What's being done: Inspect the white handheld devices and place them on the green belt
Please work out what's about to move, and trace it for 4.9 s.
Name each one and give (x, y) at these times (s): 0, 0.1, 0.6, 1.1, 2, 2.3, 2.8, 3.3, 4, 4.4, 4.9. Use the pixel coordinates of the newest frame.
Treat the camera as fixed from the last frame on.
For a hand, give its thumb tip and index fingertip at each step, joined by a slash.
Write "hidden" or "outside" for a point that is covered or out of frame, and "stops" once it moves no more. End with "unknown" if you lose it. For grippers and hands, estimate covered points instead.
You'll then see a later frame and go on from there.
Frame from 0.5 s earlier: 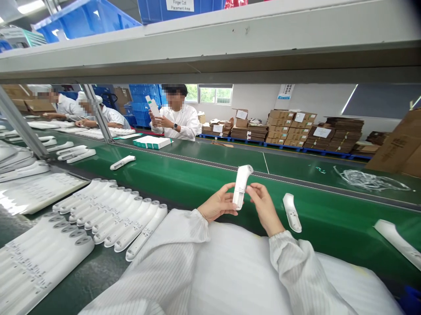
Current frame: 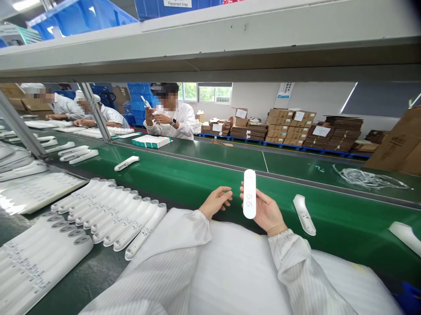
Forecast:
white handheld thermometer: (249, 193) (249, 194) (250, 194) (250, 195) (258, 201) (313, 217) stops
left hand: (233, 191)/(232, 190) (231, 193)/(231, 192) (233, 200)/(233, 197) (233, 202)/(233, 200) (235, 204)/(234, 201) (244, 200)/(240, 198) (247, 201)/(244, 201) (236, 201)/(236, 200) (233, 212)/(235, 209) (232, 214)/(235, 212) (232, 214)/(235, 212)
right hand: (254, 189)/(245, 181) (254, 189)/(245, 181) (255, 188)/(244, 184) (255, 189)/(245, 184) (254, 202)/(255, 195) (249, 196)/(243, 190) (245, 204)/(240, 200) (238, 209)/(232, 208) (240, 206)/(237, 208) (234, 210)/(230, 209) (233, 208)/(231, 209)

